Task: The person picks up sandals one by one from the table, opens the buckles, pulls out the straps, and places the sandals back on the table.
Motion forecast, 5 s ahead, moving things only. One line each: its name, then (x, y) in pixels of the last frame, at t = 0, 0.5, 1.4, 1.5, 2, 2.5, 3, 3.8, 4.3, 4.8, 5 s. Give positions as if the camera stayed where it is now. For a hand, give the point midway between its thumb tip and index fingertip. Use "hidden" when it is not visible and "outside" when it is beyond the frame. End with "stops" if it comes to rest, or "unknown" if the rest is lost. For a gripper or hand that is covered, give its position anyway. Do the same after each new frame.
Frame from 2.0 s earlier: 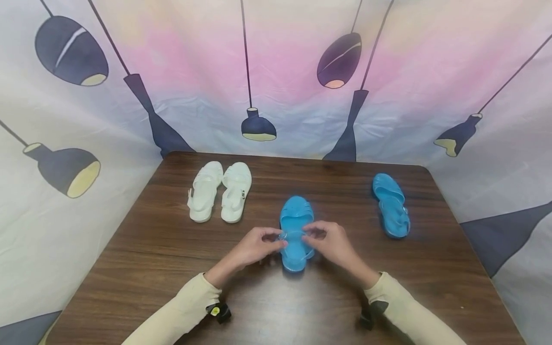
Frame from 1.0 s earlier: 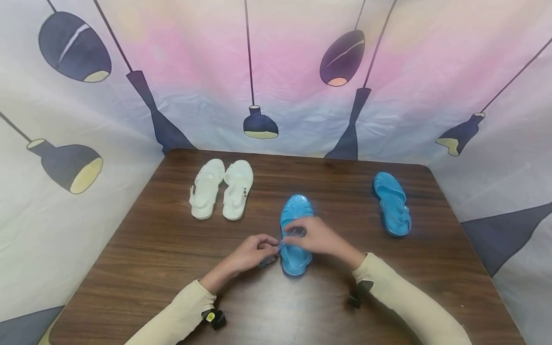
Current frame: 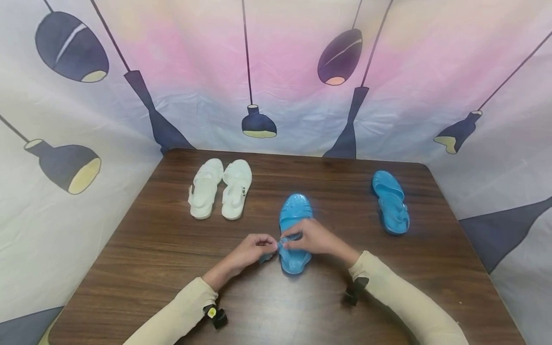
left hand: (270, 248) (271, 247) (269, 248) (267, 249) (270, 245) (268, 249) (270, 246) (270, 246) (269, 244) (272, 238) (275, 235)

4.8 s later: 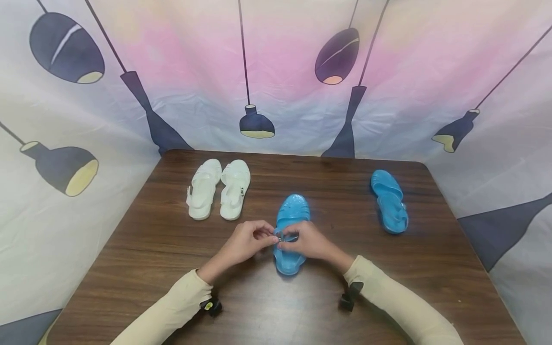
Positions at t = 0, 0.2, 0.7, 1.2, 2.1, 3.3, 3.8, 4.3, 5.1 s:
right hand: (271, 245) (273, 247) (273, 247) (271, 243) (278, 237) (288, 236) (290, 229) (280, 237) (295, 231)

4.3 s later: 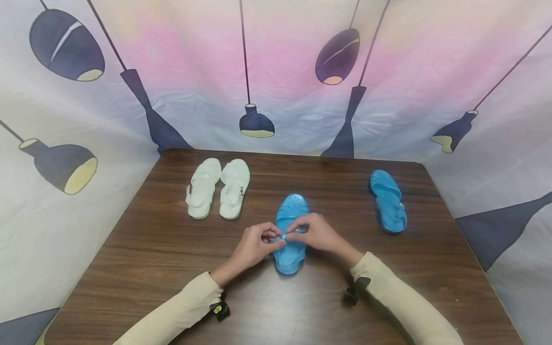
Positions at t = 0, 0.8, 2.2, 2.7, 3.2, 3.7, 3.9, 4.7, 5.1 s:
blue jelly sandal: (291, 234) (290, 234) (290, 235) (291, 234) (291, 234) (292, 235) (296, 232) (332, 199) (348, 193)
left hand: (276, 240) (274, 240) (274, 237) (273, 238) (274, 241) (277, 244) (280, 240) (314, 207) (331, 198)
right hand: (279, 236) (294, 231) (284, 222) (292, 216) (297, 243) (295, 245) (298, 242) (337, 205) (377, 195)

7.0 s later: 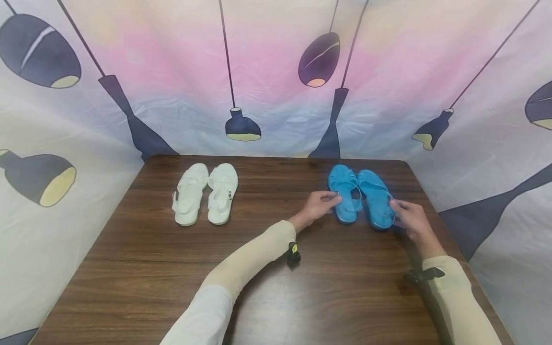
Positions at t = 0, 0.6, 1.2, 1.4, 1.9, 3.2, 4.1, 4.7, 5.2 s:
blue jelly sandal: (376, 199) (385, 188) (346, 187) (332, 192) (300, 206) (276, 231) stops
left hand: (333, 197) (324, 191) (324, 192) (317, 195) (288, 213) (262, 238) (281, 236) (281, 238) (280, 241)
right hand: (387, 201) (397, 191) (363, 189) (347, 193) (312, 210) (283, 237) (280, 240) (283, 244) (285, 246)

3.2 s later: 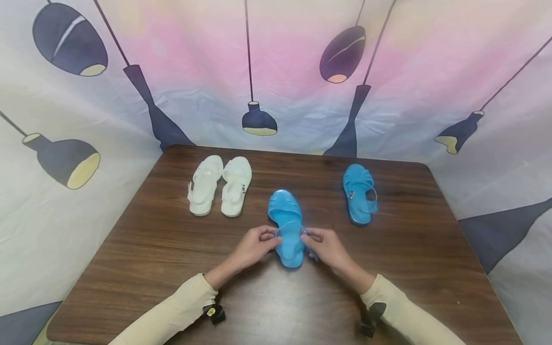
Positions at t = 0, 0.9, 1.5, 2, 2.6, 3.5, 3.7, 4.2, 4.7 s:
left hand: (273, 234) (293, 233) (293, 235) (291, 238) stops
right hand: (294, 234) (291, 237) (294, 241) (296, 244) (297, 245) (297, 246) (297, 248) (296, 242) (295, 240)

